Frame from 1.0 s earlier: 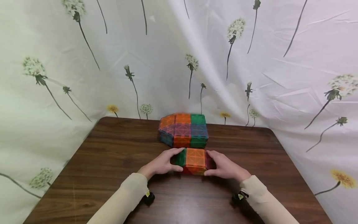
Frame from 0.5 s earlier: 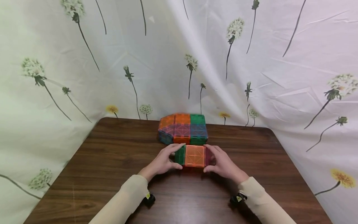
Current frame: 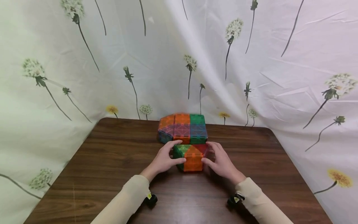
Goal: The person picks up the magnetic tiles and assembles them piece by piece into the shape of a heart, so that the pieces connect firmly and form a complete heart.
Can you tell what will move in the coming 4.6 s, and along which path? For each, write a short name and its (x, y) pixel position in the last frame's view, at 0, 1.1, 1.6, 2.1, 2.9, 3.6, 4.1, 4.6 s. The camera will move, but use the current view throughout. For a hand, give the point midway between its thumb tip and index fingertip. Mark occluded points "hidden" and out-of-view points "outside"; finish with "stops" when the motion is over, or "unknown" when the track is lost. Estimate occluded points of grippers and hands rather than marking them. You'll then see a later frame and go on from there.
small trapezoid magnetic tile block: (192, 156) (190, 148) (189, 148) (189, 148) (184, 150) (181, 149) (176, 148) (171, 141)
large multicolored magnetic tile block: (183, 129) (183, 129) (183, 129) (183, 126) (186, 127) (190, 130) (193, 132) (195, 137)
left hand: (177, 150) (175, 145) (174, 144) (174, 144) (166, 145) (174, 150) (168, 147) (159, 144)
right hand: (196, 151) (194, 145) (193, 145) (194, 141) (193, 140) (199, 130) (200, 133) (198, 142)

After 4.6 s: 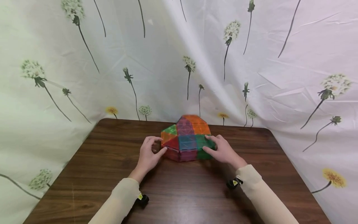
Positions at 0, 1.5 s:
small trapezoid magnetic tile block: (170, 141) (170, 129)
large multicolored magnetic tile block: (194, 137) (190, 143)
left hand: (158, 145) (165, 138)
right hand: (197, 142) (193, 148)

